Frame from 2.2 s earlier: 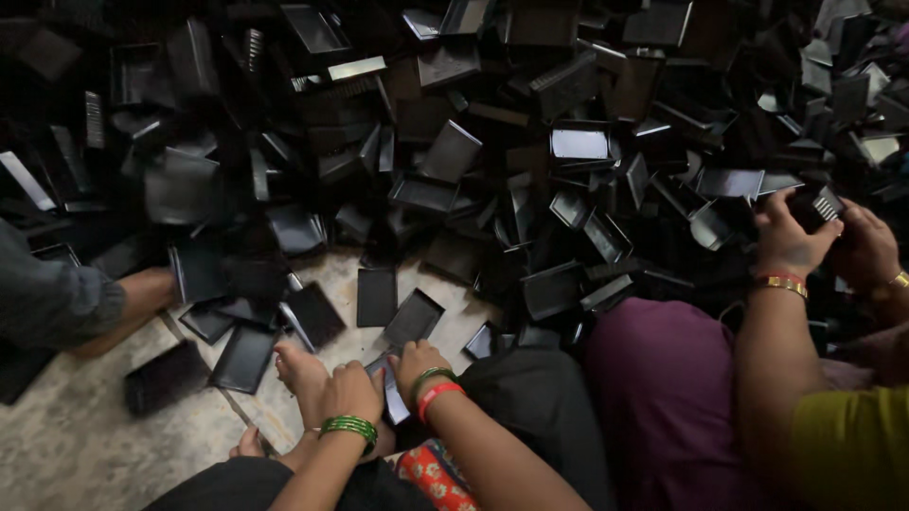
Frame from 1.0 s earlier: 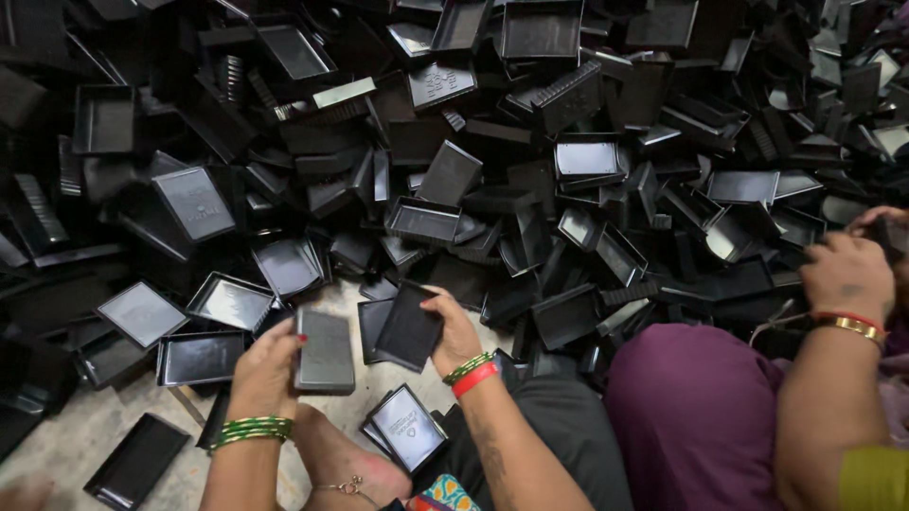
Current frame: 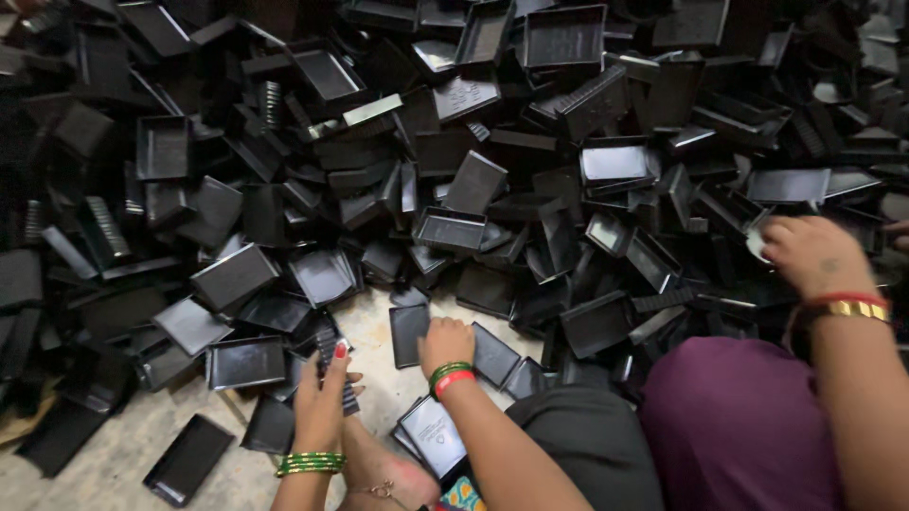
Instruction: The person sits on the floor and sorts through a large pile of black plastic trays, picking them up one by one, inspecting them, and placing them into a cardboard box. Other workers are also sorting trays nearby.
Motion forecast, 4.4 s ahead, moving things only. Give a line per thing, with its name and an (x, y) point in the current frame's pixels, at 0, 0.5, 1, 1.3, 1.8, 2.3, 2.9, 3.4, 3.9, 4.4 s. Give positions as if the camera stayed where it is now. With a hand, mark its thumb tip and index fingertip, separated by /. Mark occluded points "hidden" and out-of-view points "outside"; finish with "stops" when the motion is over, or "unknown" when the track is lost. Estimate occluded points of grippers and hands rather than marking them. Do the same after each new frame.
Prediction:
black embossed plastic lid: (338, 372) (356, 380) (347, 373) (338, 367) (397, 403) (429, 445) (429, 445) (429, 445) (429, 445) hidden
black plastic tray: (491, 355) (491, 355) (491, 355) (491, 355) (491, 355) (491, 355) (472, 353) (441, 321) (369, 371) (356, 383)
black plastic tray: (409, 335) (369, 349) (362, 364) (355, 362) (410, 403) hidden hidden hidden hidden hidden
black plastic lid: (270, 311) (270, 311) (270, 311) (270, 311) (270, 311) (270, 311) (266, 309) (263, 308) (335, 389) (340, 397)
left hand: (340, 355)/(338, 350) (345, 357)/(356, 348) (324, 354)/(355, 346) (325, 356)/(352, 343) (379, 386)/(375, 378) (370, 348)/(345, 323) (311, 304)/(315, 294) (270, 321)/(260, 304) (309, 355)/(316, 346) (316, 353)/(333, 346)
right hand: (409, 333)/(432, 318) (360, 348)/(371, 340) (354, 373)/(354, 320) (350, 380)/(351, 326) (392, 347)/(401, 333) (432, 377)/(455, 365) (448, 358)/(462, 315) (427, 330)/(448, 285) (368, 343)/(352, 341) (344, 358)/(343, 328)

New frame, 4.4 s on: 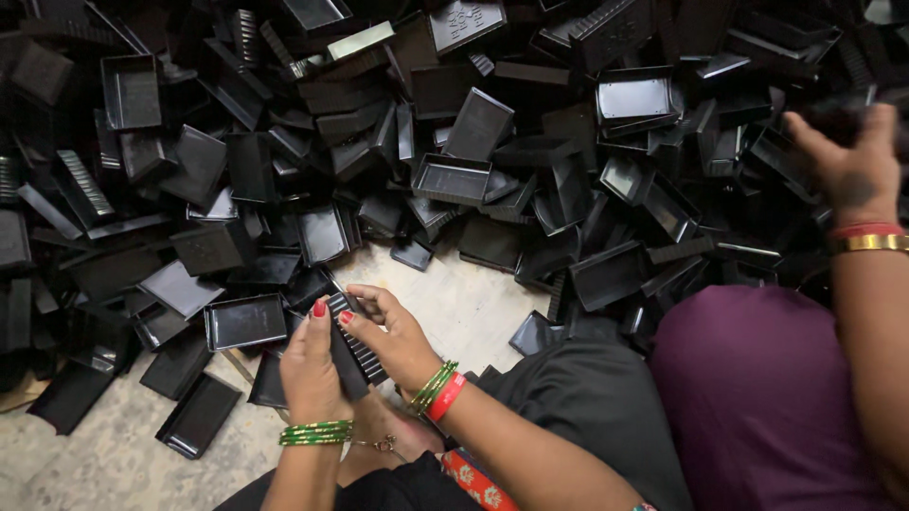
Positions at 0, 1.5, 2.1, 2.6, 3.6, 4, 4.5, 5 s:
black plastic tray: (358, 341) (440, 394) stops
glossy black plastic tray: (246, 322) (260, 323) (308, 341) (286, 350) (316, 354) (308, 353) (310, 361) (312, 360)
glossy black plastic tray: (322, 233) (316, 230) (331, 307) (358, 348) (332, 359) hidden hidden hidden
left hand: (317, 310)/(334, 302) (253, 352)/(250, 334) (283, 343)/(304, 322) (321, 355)/(302, 318) (341, 337)/(330, 308) (332, 340)/(323, 319) (319, 364)/(313, 327) (323, 364)/(317, 326)
right hand: (346, 315)/(343, 284) (327, 257)/(312, 234) (377, 290)/(365, 284) outside/(825, 100) (683, 154)/(677, 120) (720, 155)/(729, 161) (879, 157)/(870, 148) (721, 102)/(694, 85)

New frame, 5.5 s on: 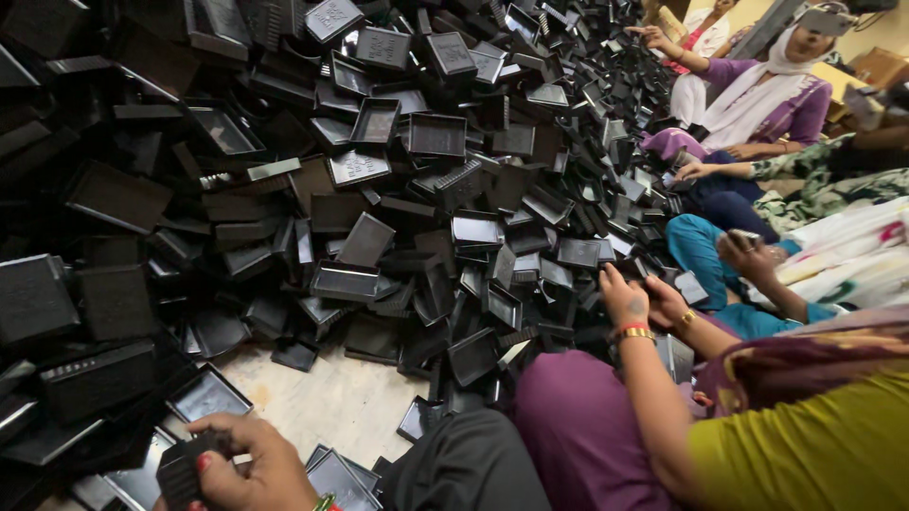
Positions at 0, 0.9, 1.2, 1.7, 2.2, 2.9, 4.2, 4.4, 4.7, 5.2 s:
glossy black plastic tray: (190, 473) (191, 480) (193, 474) (195, 466) (188, 495) (190, 486) (219, 487) (210, 487) outside outside
left hand: (181, 490)/(186, 439) (237, 494)/(192, 447) (248, 501)/(196, 442) (224, 494)/(208, 448) (204, 505)/(193, 442) (191, 496)/(215, 447) (214, 488)/(211, 472) (216, 491)/(209, 481) (133, 491)/(182, 459) outside/(185, 470)
right hand: (606, 286)/(597, 271) (234, 459)/(238, 391) (234, 473)/(235, 396) (228, 450)/(237, 399) (234, 487)/(233, 402) (214, 469)/(233, 387) outside/(224, 427) outside/(218, 433) outside/(203, 444) outside/(186, 451)

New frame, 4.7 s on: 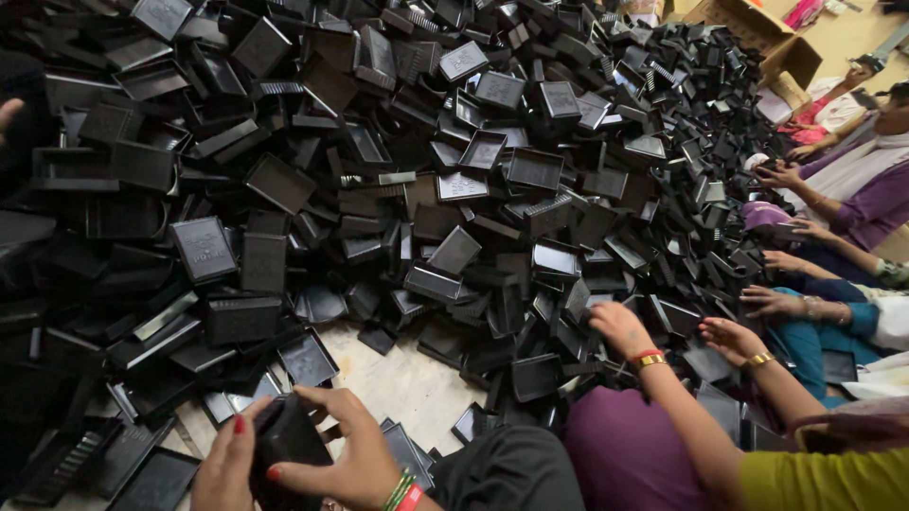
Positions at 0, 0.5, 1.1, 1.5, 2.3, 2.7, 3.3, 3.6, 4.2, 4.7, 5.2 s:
glossy black plastic tray: (287, 451) (260, 467) (266, 471) (266, 473) (342, 448) (396, 472) (400, 459) stops
shallow black plastic lid: (249, 399) (249, 399) (249, 399) (249, 399) (249, 399) (249, 399) (254, 411) (279, 380) (296, 403) (289, 409) (287, 417)
black plastic tray with ribbed edge: (308, 359) (308, 359) (308, 359) (308, 359) (308, 359) (308, 359) (310, 363) (305, 356) (310, 400) (305, 405) (301, 414)
left hand: (241, 420)/(274, 407) (220, 432)/(281, 413) (223, 434)/(278, 420) (224, 427)/(288, 421) (326, 434)/(325, 430) (385, 440)/(365, 439) (259, 419)/(232, 424) (292, 396)/(286, 389) (308, 430)/(269, 380) (288, 421)/(294, 396) (232, 413)/(262, 389)
right hand: (283, 475)/(301, 393) (281, 481)/(291, 394) (281, 489)/(293, 401) (280, 490)/(291, 405) (365, 398)/(373, 412) (407, 427)/(427, 424) (323, 360)/(337, 344) (316, 379)/(335, 361) (320, 421)/(322, 371) (322, 427)/(316, 379) (315, 421)/(303, 382)

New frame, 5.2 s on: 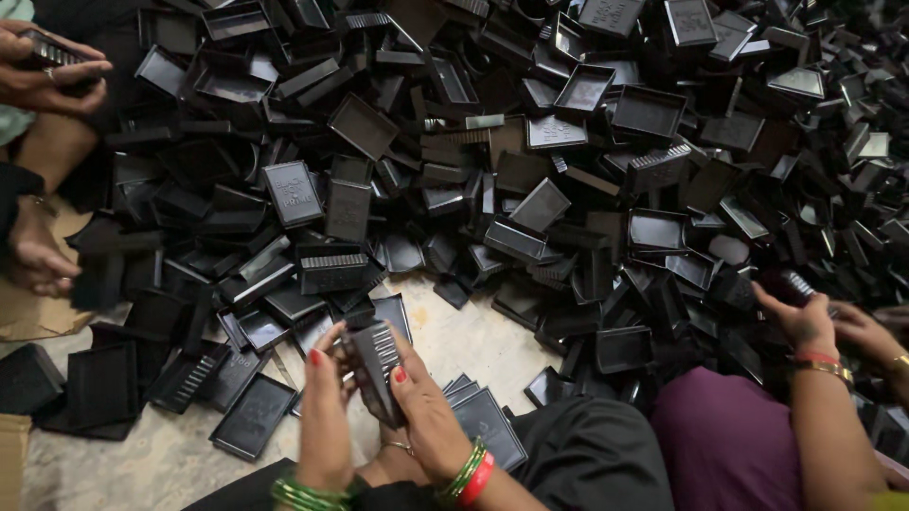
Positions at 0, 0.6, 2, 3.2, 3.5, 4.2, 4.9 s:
shallow black plastic lid: (371, 372) (371, 423) hidden hidden hidden hidden hidden
black plastic tray with ribbed edge: (382, 368) (380, 423) hidden hidden hidden hidden hidden
black embossed plastic lid: (253, 416) (253, 416) (362, 354) (432, 402) (486, 428) hidden hidden
black plastic tray: (391, 317) (391, 317) (392, 345) (441, 399) (492, 428) hidden hidden
stack of black plastic cases: hidden hidden hidden hidden (457, 408) (461, 430) (466, 394)
left hand: (317, 356)/(343, 334) (345, 360)/(346, 387) (380, 373)/(354, 326) (417, 394)/(405, 374) (443, 431)/(419, 407) (429, 442)/(405, 425) (417, 383)/(439, 377)
right hand: (394, 374)/(382, 333) (388, 431)/(390, 399) (395, 359)/(397, 328) (441, 353)/(445, 344) (482, 392)/(493, 385) (473, 402)/(459, 396) (468, 367)/(451, 376)

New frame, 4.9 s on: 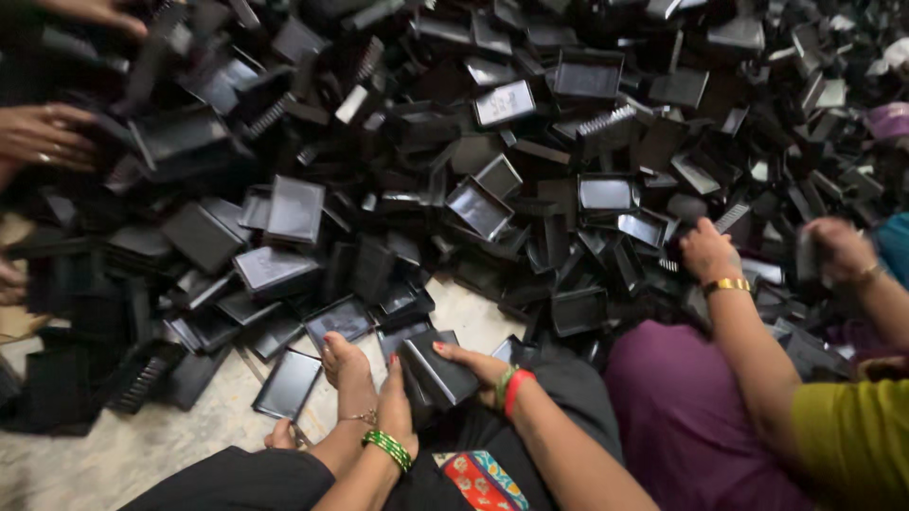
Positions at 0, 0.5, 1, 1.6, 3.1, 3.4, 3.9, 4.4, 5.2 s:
stack of black plastic cases: (438, 372) outside hidden hidden hidden hidden hidden hidden hidden
shallow black plastic lid: (287, 383) (287, 383) (287, 383) (289, 386) (361, 356) (354, 341) (375, 363) (379, 370) (375, 371)
black plastic tray with ribbed edge: (480, 209) (480, 209) (480, 209) (473, 204) (379, 355) (382, 350) (387, 358) (391, 364) (388, 367)
left hand: (389, 365)/(413, 358) outside (14, 479)/outside (283, 422)/(241, 397) (362, 372)/(351, 348) (365, 382)/(354, 355) (388, 421)/(361, 360) (380, 438)/(362, 368) (375, 443)/(371, 383)
right hand: (434, 344)/(420, 355) outside outside (471, 220)/(499, 190) (372, 352)/(372, 314) (375, 358)/(386, 314) (379, 389)/(387, 329) (390, 412)/(387, 339) (383, 415)/(368, 334)

